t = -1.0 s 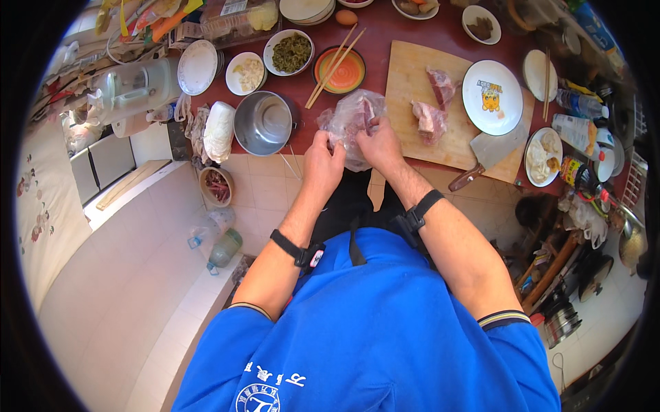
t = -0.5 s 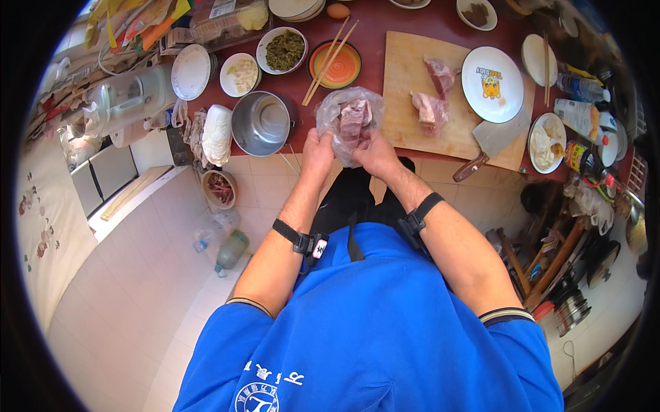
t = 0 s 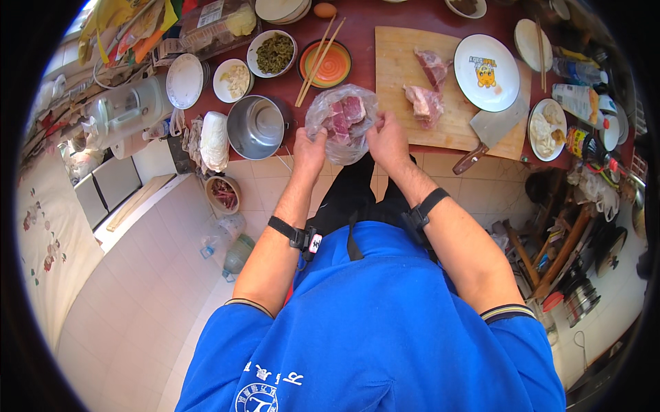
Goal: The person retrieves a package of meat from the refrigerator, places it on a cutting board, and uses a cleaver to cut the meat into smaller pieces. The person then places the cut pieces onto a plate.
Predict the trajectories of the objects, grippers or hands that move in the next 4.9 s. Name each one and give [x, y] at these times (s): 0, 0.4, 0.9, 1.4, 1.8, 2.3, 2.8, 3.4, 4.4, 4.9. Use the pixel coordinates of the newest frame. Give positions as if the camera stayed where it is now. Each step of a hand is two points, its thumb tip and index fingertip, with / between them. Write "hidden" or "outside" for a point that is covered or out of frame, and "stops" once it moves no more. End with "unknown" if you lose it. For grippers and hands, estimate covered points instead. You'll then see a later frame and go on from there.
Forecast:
clear plastic bag with meat: [343, 122] [341, 122] [350, 119] [357, 123] [353, 122] [336, 151] [296, 202] [261, 244] [255, 237] [237, 251]
left hand: [323, 129]/[316, 128] [319, 132]/[314, 132] [327, 139]/[319, 135] [326, 144]/[330, 139] [345, 143]/[352, 139] [345, 186]/[330, 134] [301, 188]/[311, 180] [242, 239]/[255, 235] [238, 238]/[251, 228] [225, 257]/[235, 241]
right hand: [372, 126]/[377, 115] [367, 114]/[371, 115] [387, 107]/[383, 110] [387, 112]/[387, 113] [343, 176]/[342, 151] [328, 202]/[330, 198] [343, 242]/[325, 198] [290, 226]/[301, 178] [415, 125]/[422, 120] [287, 259]/[250, 211]

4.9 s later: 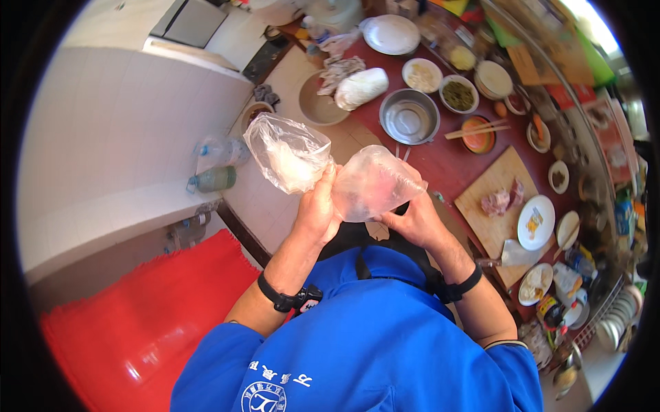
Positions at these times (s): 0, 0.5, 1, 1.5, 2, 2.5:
clear plastic bag with meat: [340, 173] [238, 157] [200, 144] [194, 123] [182, 102] [162, 70]
left hand: [324, 166]/[345, 165] [230, 151]/[245, 146] [194, 142]/[206, 134] [192, 120]/[198, 120] [188, 103]/[196, 98] [164, 73]/[171, 69]
right hand: [375, 218]/[393, 160] [257, 148]/[260, 142] [198, 134]/[213, 134] [199, 106]/[205, 115] [195, 116]/[178, 94] [167, 86]/[162, 68]

